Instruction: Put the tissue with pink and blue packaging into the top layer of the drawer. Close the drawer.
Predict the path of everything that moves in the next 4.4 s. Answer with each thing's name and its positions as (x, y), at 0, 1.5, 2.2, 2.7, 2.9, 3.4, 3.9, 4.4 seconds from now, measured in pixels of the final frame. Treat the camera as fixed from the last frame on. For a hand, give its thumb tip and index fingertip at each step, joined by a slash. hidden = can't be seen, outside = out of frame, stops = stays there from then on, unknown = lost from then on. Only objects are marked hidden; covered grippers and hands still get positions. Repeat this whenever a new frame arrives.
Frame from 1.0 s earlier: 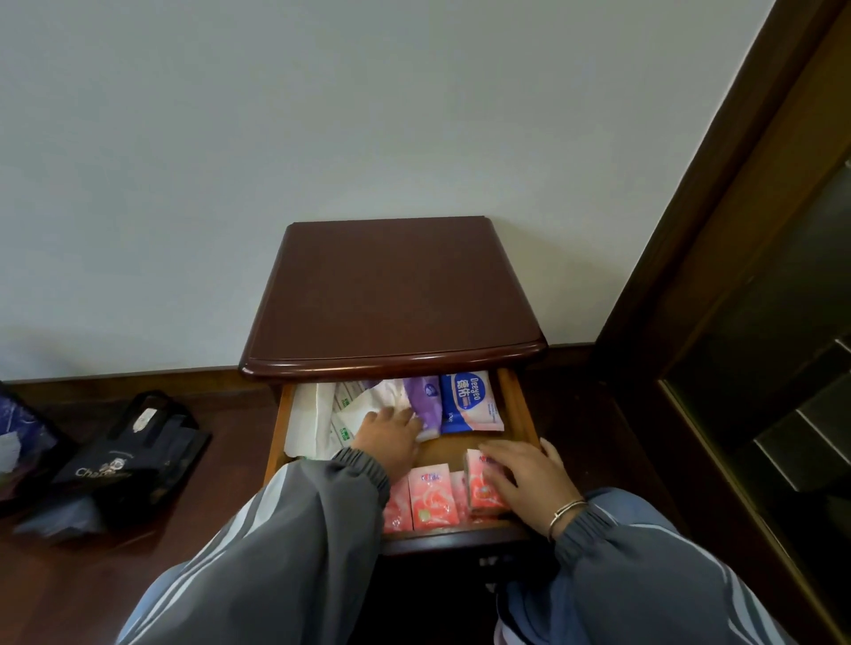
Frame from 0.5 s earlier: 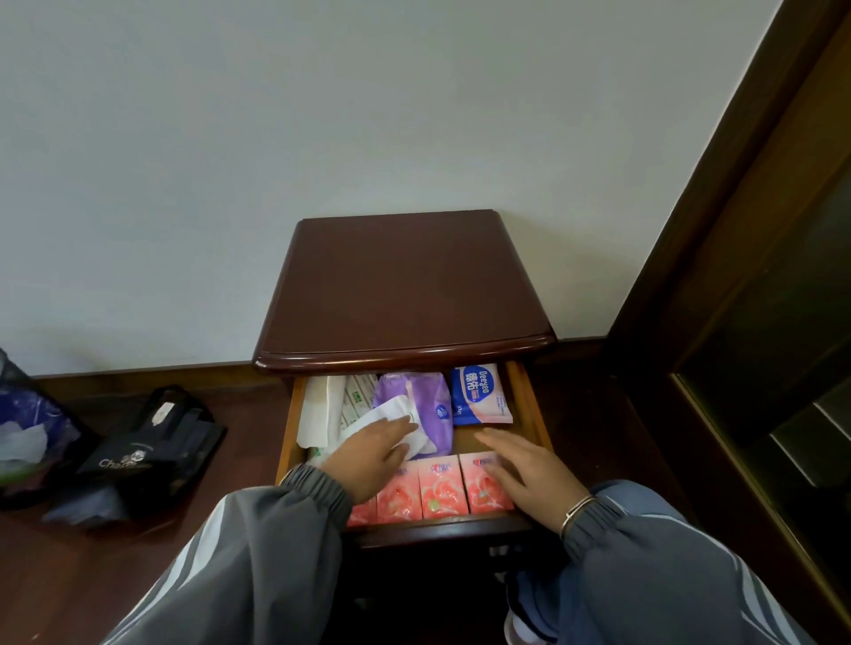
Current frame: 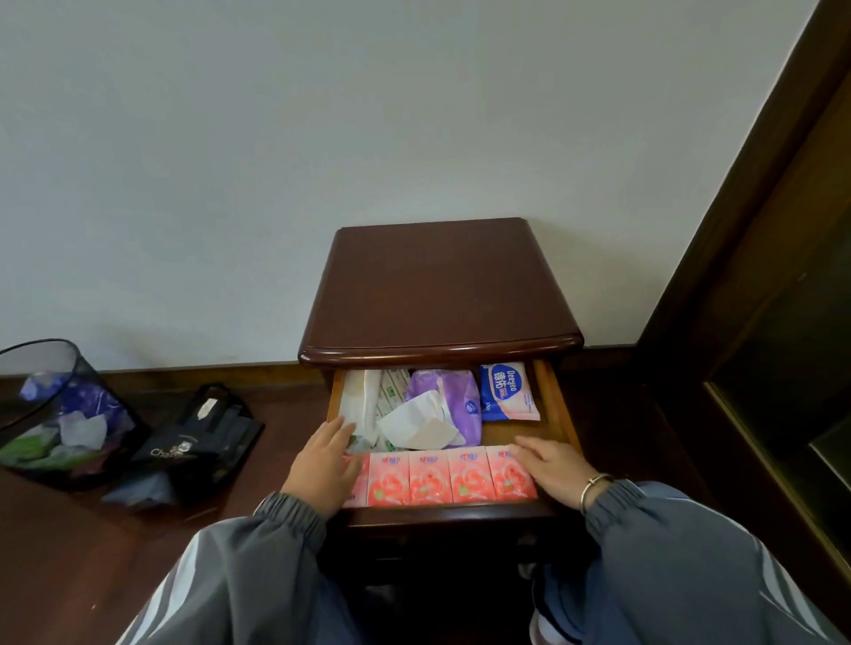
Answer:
lower wooden drawer: hidden (447, 472) (447, 472) (447, 478) (449, 478) (446, 451) (443, 408) (443, 405)
left hand: (361, 450)/(350, 416) (361, 387)/(344, 339) (367, 410)/(342, 397) (370, 529)/(364, 554) (358, 525)/(360, 554) (337, 495)/(359, 508) (340, 421)/(369, 424) (359, 423)/(367, 422)
right hand: (509, 447)/(513, 439) (509, 370)/(526, 320) (502, 373)/(521, 347) (536, 513)/(518, 553) (546, 507)/(518, 530) (567, 472)/(524, 498) (555, 410)/(508, 418) (499, 403)/(480, 399)

